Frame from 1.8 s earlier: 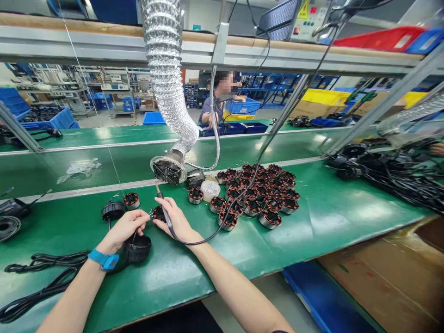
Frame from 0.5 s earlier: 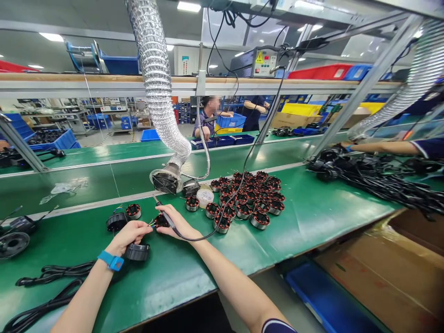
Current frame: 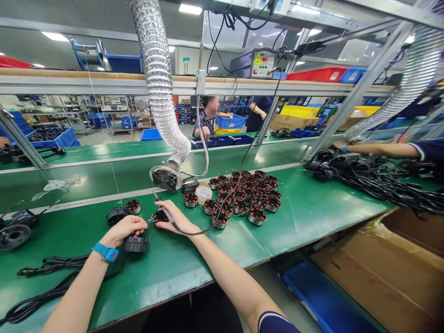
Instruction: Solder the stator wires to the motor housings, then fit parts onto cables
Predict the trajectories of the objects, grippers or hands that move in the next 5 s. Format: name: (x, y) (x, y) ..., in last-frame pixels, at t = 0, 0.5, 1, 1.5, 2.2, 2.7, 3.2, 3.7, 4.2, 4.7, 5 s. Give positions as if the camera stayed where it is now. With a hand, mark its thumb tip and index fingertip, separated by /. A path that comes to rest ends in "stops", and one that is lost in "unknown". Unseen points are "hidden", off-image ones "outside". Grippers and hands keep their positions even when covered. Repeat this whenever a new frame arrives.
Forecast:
copper-wound stator: (160, 217) (160, 217) (162, 214) (160, 216) (164, 224) (165, 223) (165, 225) (164, 226) (158, 235) (154, 232) (155, 229)
left hand: (151, 225)/(145, 230) (153, 220)/(149, 230) (152, 219)/(148, 224) (153, 220)/(146, 225) (157, 217)/(156, 224) (154, 219)/(155, 226) (151, 219)/(144, 230) (154, 214)/(150, 227) (152, 221)/(152, 228) (150, 219)/(147, 226) (147, 219)/(143, 227)
right hand: (158, 226)/(156, 204) (157, 227)/(155, 204) (159, 224)/(158, 202) (155, 211)/(152, 198) (156, 217)/(155, 202) (157, 218)/(155, 202) (157, 217)/(157, 202) (157, 216)/(157, 202) (154, 220)/(153, 208) (155, 219)/(154, 207) (153, 227)/(151, 210)

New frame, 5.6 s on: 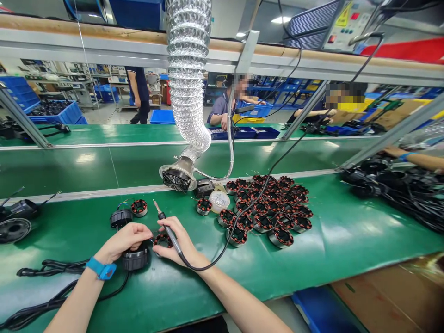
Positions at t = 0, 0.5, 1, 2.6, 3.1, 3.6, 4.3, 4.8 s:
soldering iron: (169, 231) (169, 230) (171, 226) (183, 224) (187, 221) (191, 219) (185, 228) (185, 226)
copper-wound stator: (162, 243) hidden hidden (192, 246) hidden hidden (24, 217) (24, 217)
black motor housing with cable: (136, 257) (133, 262) (129, 268) hidden hidden hidden hidden hidden
left hand: (155, 234)/(150, 240) (156, 238)/(148, 241) (156, 233)/(150, 236) (149, 226)/(150, 207) unknown
right hand: (155, 250)/(157, 224) (159, 250)/(158, 221) (162, 244)/(161, 218) (177, 224)/(176, 209) unknown

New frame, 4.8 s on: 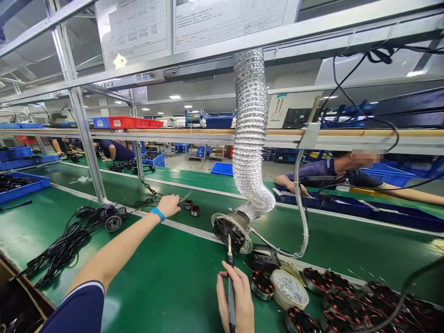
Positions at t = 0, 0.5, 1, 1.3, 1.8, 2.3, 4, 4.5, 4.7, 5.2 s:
soldering iron: (231, 285) (225, 285) (223, 285) (223, 286) (220, 286) (219, 291) (212, 295) (211, 294) stops
black motor housing with cable: hidden hidden hidden (87, 229) (119, 258) hidden (167, 241) stops
left hand: (180, 208)/(177, 201) (100, 220)/(95, 211) unknown
right hand: (223, 277)/(223, 262) (216, 281)/(216, 266) (215, 280)/(214, 266) (214, 282)/(213, 266) (213, 283)/(211, 268) (213, 284)/(210, 268) (210, 289)/(203, 272) stops

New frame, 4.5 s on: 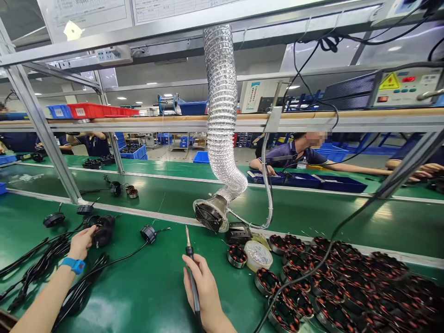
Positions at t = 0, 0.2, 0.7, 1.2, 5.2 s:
soldering iron: (191, 274) (191, 275) (189, 275) (189, 274) (196, 254)
black motor housing with cable: (105, 224) (101, 221) (100, 217) (108, 210) (159, 270)
left hand: (99, 222)/(97, 229) (94, 223)/(96, 227) (94, 223)/(97, 227) (101, 218)/(100, 229) (186, 236)/(180, 244)
right hand: (190, 270)/(183, 256) (190, 270)/(182, 257) (189, 270)/(181, 257) (190, 270)/(181, 257) (186, 260)/(187, 245)

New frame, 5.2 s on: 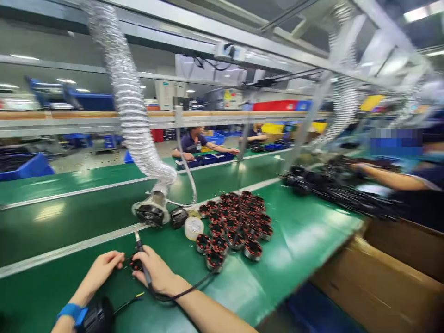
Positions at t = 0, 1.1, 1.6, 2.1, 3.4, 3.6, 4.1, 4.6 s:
copper-wound stator: (137, 264) hidden hidden (136, 266) (130, 266) stops

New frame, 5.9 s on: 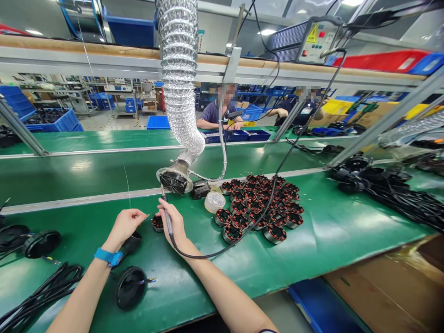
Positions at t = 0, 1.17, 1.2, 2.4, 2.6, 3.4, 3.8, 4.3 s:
right hand: (161, 212)/(157, 201) (167, 210)/(160, 213) (167, 210)/(161, 213) (169, 210)/(162, 211) (169, 209)/(162, 210) (161, 209)/(156, 203) (154, 217)/(149, 203) (155, 216)/(149, 205)

